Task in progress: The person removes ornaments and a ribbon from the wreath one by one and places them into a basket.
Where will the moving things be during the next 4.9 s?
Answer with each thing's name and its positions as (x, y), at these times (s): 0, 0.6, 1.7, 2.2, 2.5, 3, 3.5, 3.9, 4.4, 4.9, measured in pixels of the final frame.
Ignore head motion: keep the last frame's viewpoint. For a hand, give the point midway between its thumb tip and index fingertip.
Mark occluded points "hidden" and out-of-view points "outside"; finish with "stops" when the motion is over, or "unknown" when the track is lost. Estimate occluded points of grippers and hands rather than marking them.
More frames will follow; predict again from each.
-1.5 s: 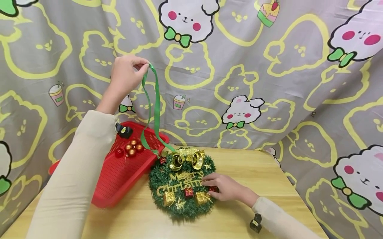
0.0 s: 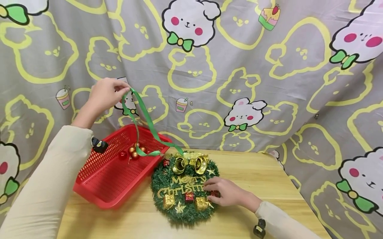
green satin ribbon: (148, 121) (125, 114) (93, 108) (100, 136) (108, 152) (126, 163) (134, 169) (132, 168) (128, 169) (127, 169)
left hand: (128, 88) (95, 68) (62, 54) (95, 89) (110, 109) (129, 127) (137, 142) (129, 148) (119, 154) (117, 157)

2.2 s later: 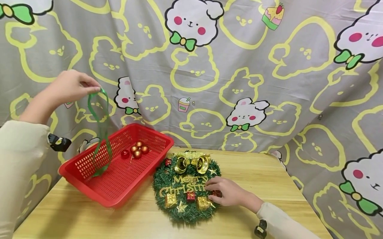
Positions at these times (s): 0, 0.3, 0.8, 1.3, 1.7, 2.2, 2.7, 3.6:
green satin ribbon: (103, 135) (111, 151) (129, 162) (137, 168) (135, 167) (130, 168) stops
left hand: (98, 88) (113, 108) (131, 127) (139, 141) (131, 147) (122, 153) stops

